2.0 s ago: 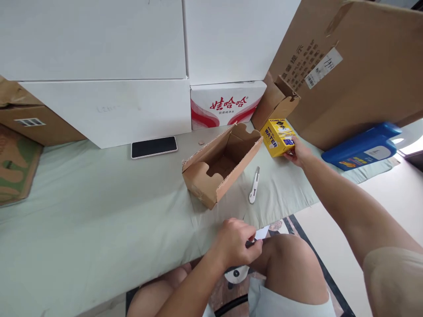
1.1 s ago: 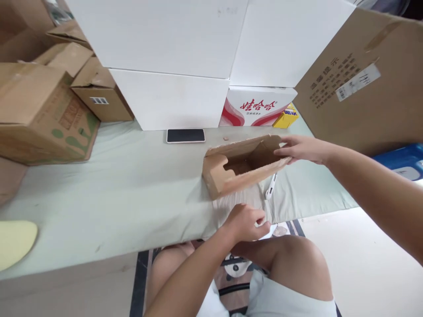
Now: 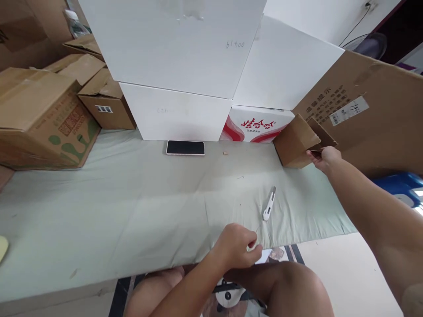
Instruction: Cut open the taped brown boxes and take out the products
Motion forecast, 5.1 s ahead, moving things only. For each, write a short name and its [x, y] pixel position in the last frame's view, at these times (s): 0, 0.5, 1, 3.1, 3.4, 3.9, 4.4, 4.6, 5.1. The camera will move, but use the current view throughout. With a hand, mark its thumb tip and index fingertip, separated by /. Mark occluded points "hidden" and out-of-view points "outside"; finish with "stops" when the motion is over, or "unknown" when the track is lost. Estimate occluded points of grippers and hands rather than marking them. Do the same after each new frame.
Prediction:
small brown cardboard box: [301, 143] [293, 126] stops
small brown cardboard box: [107, 101] [107, 101] [107, 101] [243, 202] [249, 202] [245, 205] [246, 206] [250, 206] [253, 209]
white utility knife: [269, 204] [269, 204] hidden [287, 216] [360, 240] [281, 228] [297, 220] [326, 224] hidden
left hand: [257, 249]/[248, 252] [257, 243]/[245, 244] [237, 235]/[221, 239] [219, 201]/[216, 181] [220, 207]/[220, 187] [221, 213]/[220, 191] [220, 211]/[222, 192] [221, 209]/[223, 190] [217, 213]/[226, 191]
right hand: [317, 141]/[308, 143] [259, 141]/[256, 146] [104, 138]/[97, 122] [282, 213]/[281, 203] [353, 244]/[342, 225] [252, 214]/[241, 212] [269, 207]/[262, 207] [302, 210]/[293, 211] [279, 213]/[281, 202]

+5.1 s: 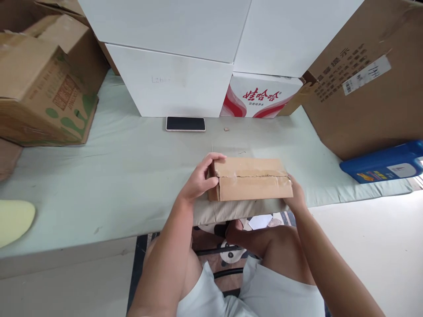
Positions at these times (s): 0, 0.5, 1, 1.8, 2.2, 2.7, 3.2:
small brown cardboard box: [251, 179] [247, 184] [247, 186] [248, 190] [248, 187] [254, 183] [266, 174]
yellow cartoon snack box: hidden hidden [238, 188] [238, 188] [234, 184] [422, 178] outside
left hand: [216, 180]/[224, 160] [218, 174]/[222, 163] [211, 155]/[210, 167] [205, 182]/[207, 185] [217, 186]/[204, 182] [233, 176]/[215, 176] outside/[258, 254]
right hand: [276, 183]/[279, 174] [287, 177]/[281, 171] [306, 192]/[288, 211] [277, 203]/[289, 217] [256, 196]/[259, 190] outside/[421, 176] [342, 273]/[316, 247]

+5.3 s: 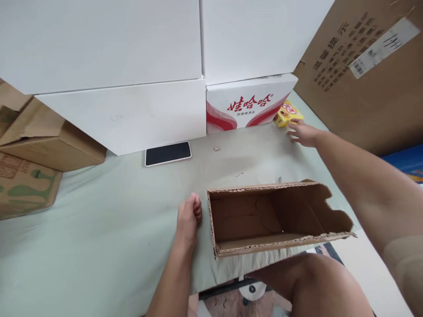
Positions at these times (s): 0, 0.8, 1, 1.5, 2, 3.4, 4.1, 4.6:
small brown cardboard box: [274, 218] [340, 165] [358, 150] [306, 100] [307, 105] stops
small brown cardboard box: [56, 137] [56, 137] [56, 137] [56, 137] [56, 137] [225, 216] [254, 218] [256, 223]
white utility knife: [288, 211] [288, 211] [288, 211] [288, 211] [288, 211] [294, 212] hidden [320, 306]
yellow cartoon snack box: [288, 114] [295, 122] [295, 122] hidden hidden hidden hidden hidden
left hand: [195, 193]/[191, 210] [174, 216]/[170, 239] [173, 217]/[170, 238] [177, 202]/[173, 222] [132, 218]/[137, 243] [178, 229]/[177, 205] [216, 228]/[210, 204] [218, 235]/[213, 209]

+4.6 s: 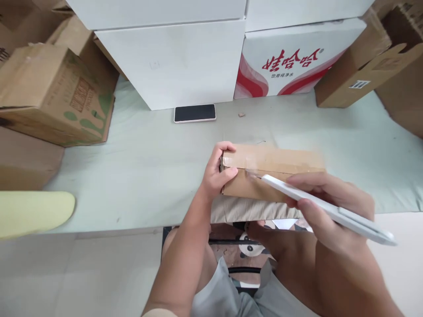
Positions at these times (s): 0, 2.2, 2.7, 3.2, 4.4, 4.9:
small brown cardboard box: [271, 173] [275, 180] [282, 186] [284, 190] [293, 192] [285, 181]
white utility knife: [324, 207] [328, 154] [328, 154] hidden hidden hidden
pink product box: hidden [260, 182] [260, 182] hidden [258, 196] hidden
left hand: [236, 170]/[233, 152] [225, 174]/[224, 179] [233, 186]/[226, 189] [235, 190]/[230, 192] [254, 224]/[233, 189] [267, 236]/[231, 197]
right hand: [293, 195]/[285, 189] [382, 197]/[353, 197] [334, 205]/[342, 217] unknown

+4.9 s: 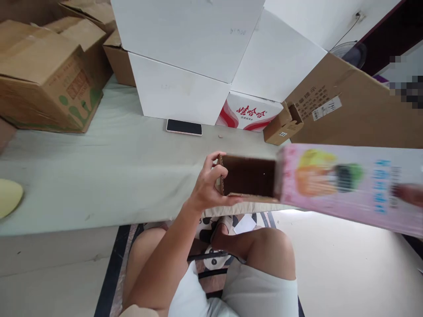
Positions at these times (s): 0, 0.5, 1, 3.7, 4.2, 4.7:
small brown cardboard box: [250, 179] [253, 171] [253, 171] [251, 177] [307, 155] [286, 127]
pink product box: [350, 183] [329, 274] [220, 301] [273, 122] [273, 122] hidden
left hand: [243, 202]/[223, 181] [255, 203]/[236, 177] [202, 305]/[205, 265] [204, 151]/[208, 160] [200, 152]/[203, 162] [189, 146]/[190, 155]
right hand: [342, 187]/[323, 197] [339, 279]/[308, 261] [242, 280]/[224, 246] [275, 176]/[275, 169] [320, 162]/[320, 158] [296, 123]/[290, 130]

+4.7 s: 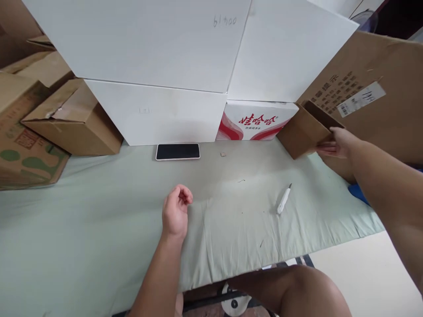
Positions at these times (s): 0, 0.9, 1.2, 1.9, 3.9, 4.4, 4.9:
small brown cardboard box: [309, 130] hidden hidden [300, 125] stops
small brown cardboard box: [75, 119] [75, 119] [77, 128] [147, 223] [267, 240] [259, 232] [285, 262]
white utility knife: [284, 199] [284, 199] [284, 199] [284, 199] hidden [292, 194] [293, 199]
left hand: [181, 187]/[184, 198] [118, 212]/[118, 230] [112, 212]/[110, 229] [47, 250]/[14, 246] [233, 241]/[223, 200] [235, 236]/[223, 221] [221, 255]/[214, 249]
right hand: [325, 125]/[316, 135] [62, 153]/[63, 130] [77, 149]/[71, 125] [216, 223]/[212, 193] unknown

